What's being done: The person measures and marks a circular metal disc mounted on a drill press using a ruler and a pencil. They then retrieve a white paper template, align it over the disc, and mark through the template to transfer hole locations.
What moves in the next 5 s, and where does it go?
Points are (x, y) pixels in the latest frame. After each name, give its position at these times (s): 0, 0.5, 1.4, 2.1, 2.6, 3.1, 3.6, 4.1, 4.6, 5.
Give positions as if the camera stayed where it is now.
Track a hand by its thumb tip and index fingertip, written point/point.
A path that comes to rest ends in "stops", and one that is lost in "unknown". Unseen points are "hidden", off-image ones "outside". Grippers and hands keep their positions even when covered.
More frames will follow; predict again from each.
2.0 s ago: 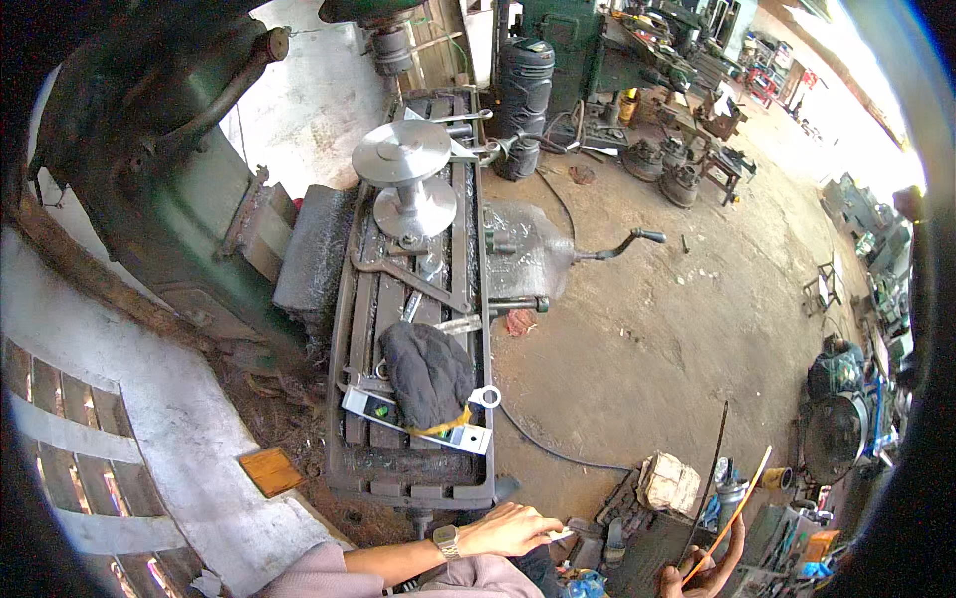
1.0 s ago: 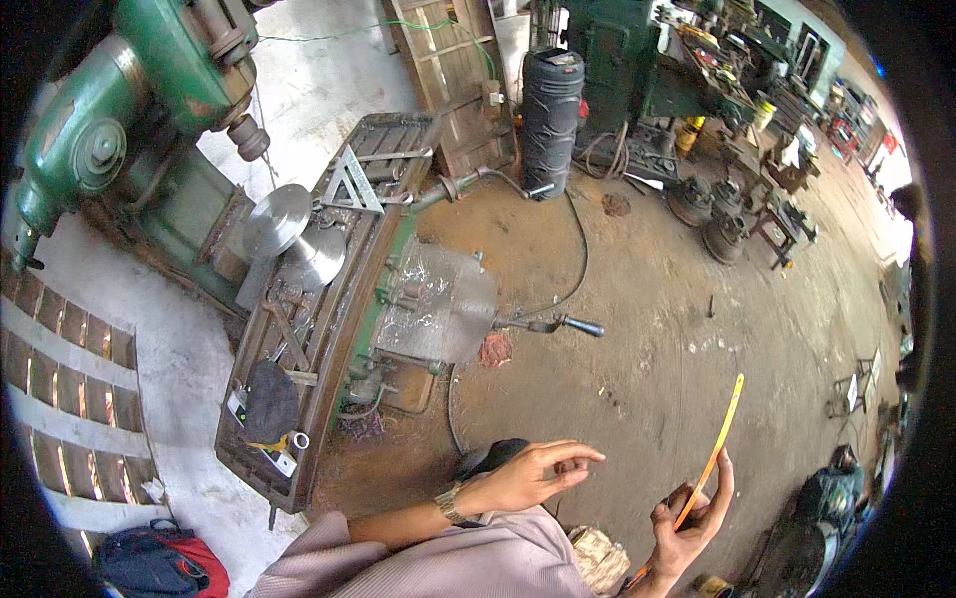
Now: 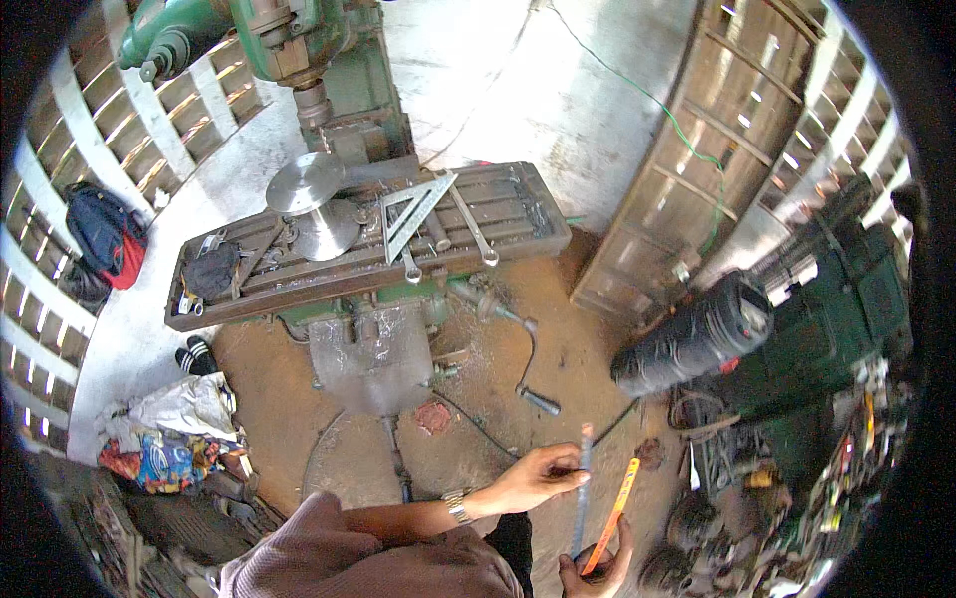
grey hacksaw blade: (581, 501) (626, 375) (582, 214) (470, 177) (438, 175) (405, 175) (389, 189) (389, 212) (389, 210) (387, 203)
orange hacksaw blade: (612, 520) (671, 375) (630, 224) (503, 166) (470, 166) (449, 175) (457, 186) (484, 195) (483, 194) (475, 189)
left hand: (587, 481)/(581, 479) (593, 340)/(588, 338) (535, 189)/(514, 184) (396, 181)/(364, 183) (359, 179)/(338, 185) (354, 175)/(326, 189) (362, 178)/(325, 192) stops
right hand: (564, 558)/(626, 516) (672, 408)/(672, 351) (642, 239)/(632, 246) (522, 171)/(510, 182) (499, 170)/(480, 177) (490, 172)/(471, 176) (504, 178)/(480, 184) (530, 196)/(510, 205) (534, 191)/(512, 199) (525, 184)/(506, 193)

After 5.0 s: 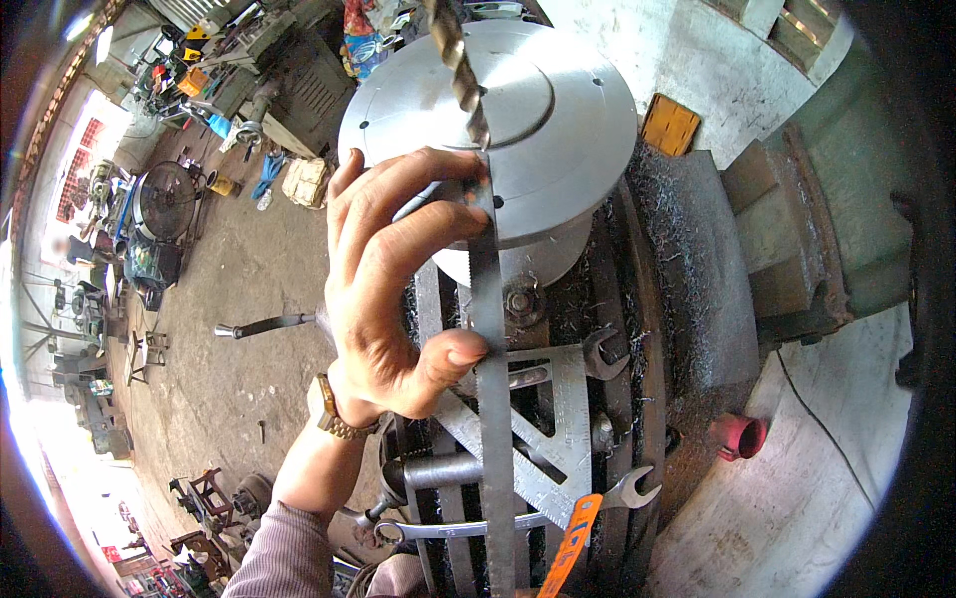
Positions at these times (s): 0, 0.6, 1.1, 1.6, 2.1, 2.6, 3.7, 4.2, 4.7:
grey hacksaw blade: (493, 389) (495, 385) (507, 385) (513, 386) (513, 389) (509, 415) (511, 456) (512, 455) (513, 448)
orange hacksaw blade: (568, 553) (567, 553) (575, 547) (574, 548) (580, 546) (633, 522) (568, 518) (556, 490) (548, 458)
right hand: outside outside outside outside outside outside/(560, 566) (587, 559)/(601, 448) (572, 521)/(569, 381) (561, 485)/(557, 340)

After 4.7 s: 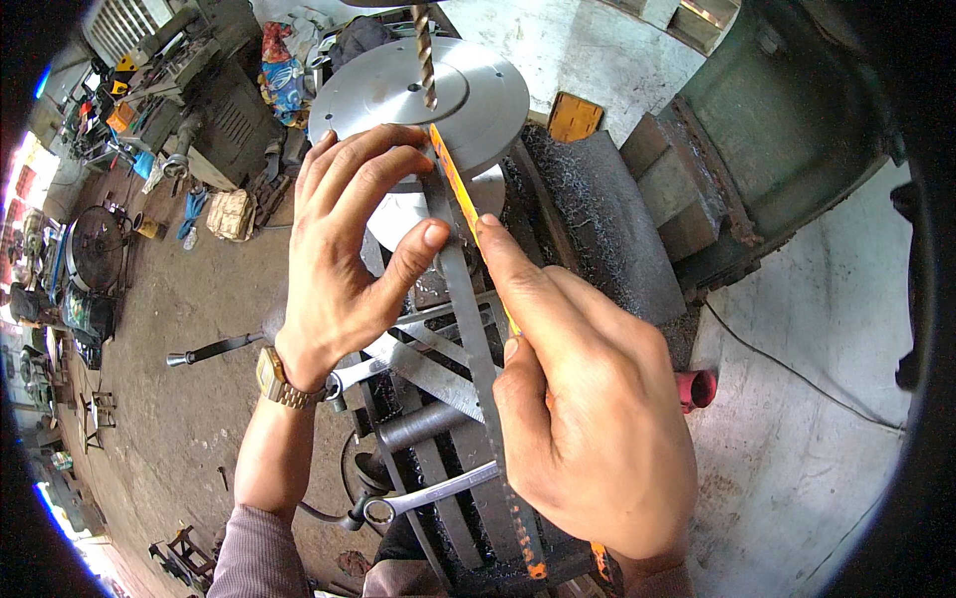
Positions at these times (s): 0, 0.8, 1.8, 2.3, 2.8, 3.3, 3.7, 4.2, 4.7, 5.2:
grey hacksaw blade: (476, 353) hidden (480, 349) (479, 346) (477, 343) (481, 342) (640, 358) (680, 402) (689, 408) (657, 480)
orange hacksaw blade: (508, 318) (503, 299) (531, 362) (527, 337) (504, 307) (587, 382) (666, 418) (685, 445) (688, 456) (674, 525)
right hand: (525, 345)/(492, 223) (519, 326)/(476, 185) (568, 405)/(523, 269) (553, 354)/(511, 230) (524, 331)/(479, 200) (494, 425)/(516, 352) (614, 467)/(595, 485) (640, 486)/(622, 501) (650, 491)/(634, 505) (632, 552)/(618, 551)

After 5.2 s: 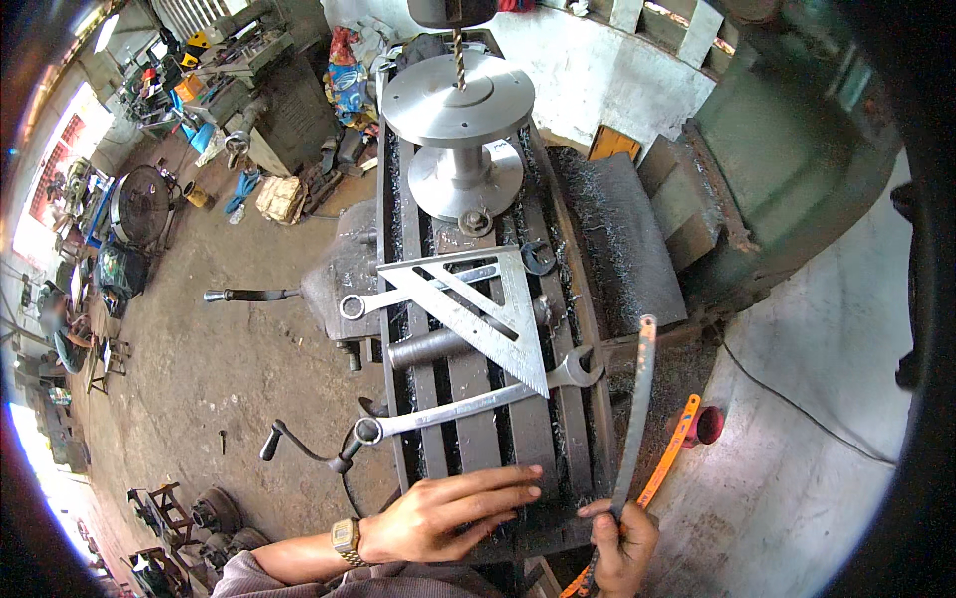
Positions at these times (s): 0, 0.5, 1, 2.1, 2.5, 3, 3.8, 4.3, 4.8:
grey hacksaw blade: (633, 441) (505, 520) (429, 593) (169, 355) (154, 254) (232, 168) (393, 59) (439, 86) (429, 97)
orange hacksaw blade: (648, 493) (573, 567) outside (197, 367) (173, 272) (226, 202) (348, 89) (400, 86) (395, 81)
left hand: (500, 517)/(532, 494) (492, 590)/(516, 577) outside/(413, 592) (140, 409)/(136, 397) (115, 286)/(114, 281) (175, 170)/(176, 167) (336, 29)/(340, 26) (458, 7)/(462, 8) (493, 39)/(506, 46)
right hand: (602, 514)/(589, 515) (521, 591)/(538, 594) outside (181, 385)/(195, 385) (156, 281)/(169, 286) (213, 194)/(217, 210) (353, 74)/(352, 86) (413, 77)/(415, 84) (411, 73)/(396, 79)

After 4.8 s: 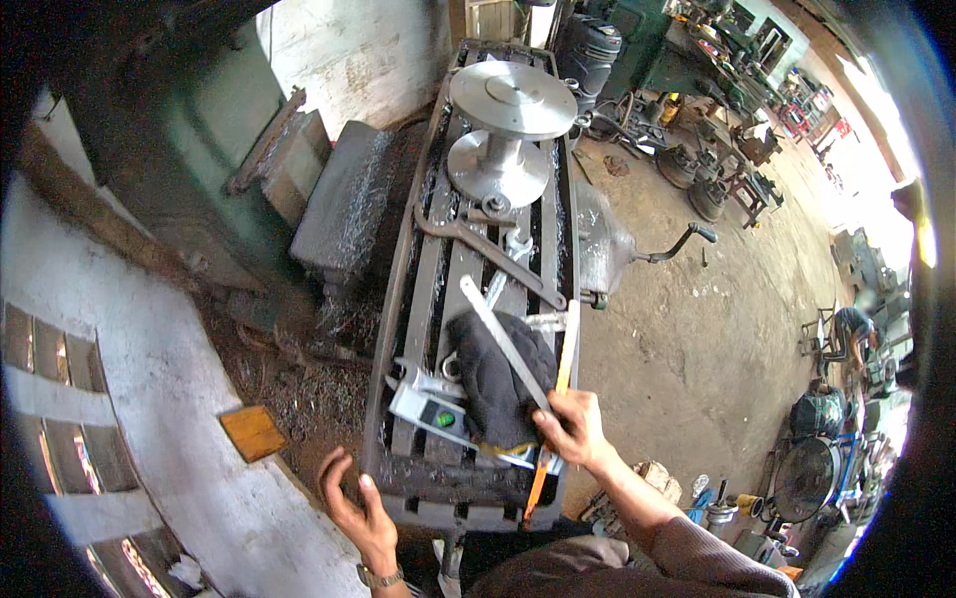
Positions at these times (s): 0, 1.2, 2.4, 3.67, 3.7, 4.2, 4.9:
orange hacksaw blade: (557, 404) (585, 404) (625, 417) (597, 414) (597, 415) (593, 406) (577, 420)
left hand: (364, 477)/(346, 463) (369, 455)/(351, 443) (373, 449)/(355, 442) (361, 438)/(346, 431) (360, 439)/(345, 432) (359, 442)/(344, 435) (362, 473)/(344, 464)
right hand: (530, 419)/(553, 421) (542, 459)/(550, 452) (554, 472)/(548, 471) (545, 458)/(536, 448) (544, 459)/(535, 450) (541, 446)/(558, 452) (536, 463)/(552, 459)

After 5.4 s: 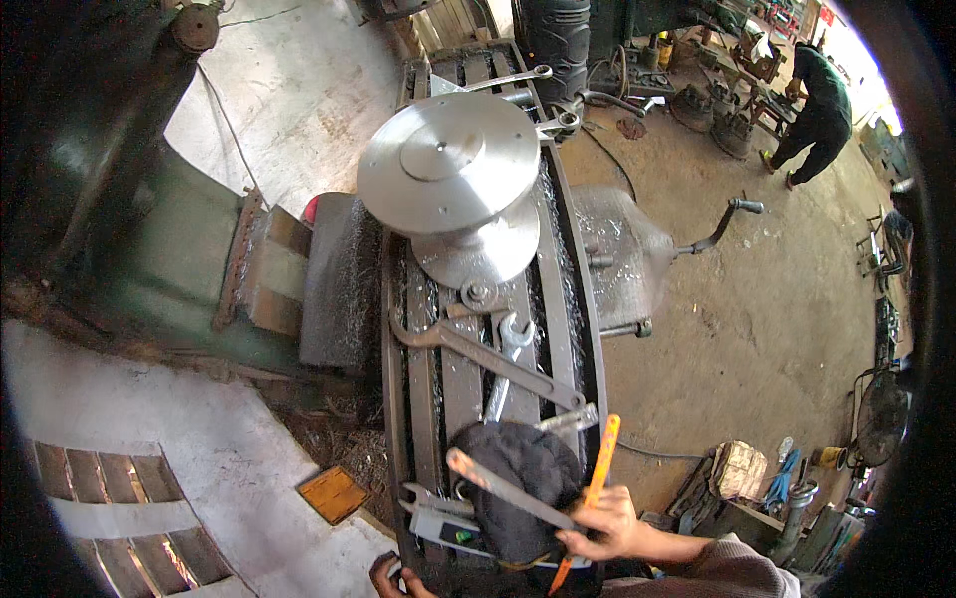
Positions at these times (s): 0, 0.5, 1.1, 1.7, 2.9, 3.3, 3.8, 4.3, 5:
grey hacksaw blade: (520, 501) (521, 509) (632, 588) outside (462, 481) hidden hidden hidden hidden
orange hacksaw blade: (590, 501) (600, 538) outside outside (459, 492) (482, 480) hidden hidden hidden
left hand: (404, 570)/(397, 560) (399, 557)/(387, 545) outside outside (455, 536)/(442, 513) (490, 528)/(477, 507) (757, 216)/(739, 196) (819, 139)/(819, 130) (778, 225)/(776, 227)
right hand: (557, 536)/(570, 525) (559, 570)/(558, 544) outside outside (685, 555)/(682, 525) (762, 460)/(756, 433) (770, 357)/(761, 341) (767, 445)/(763, 445) (854, 329)/(851, 332)

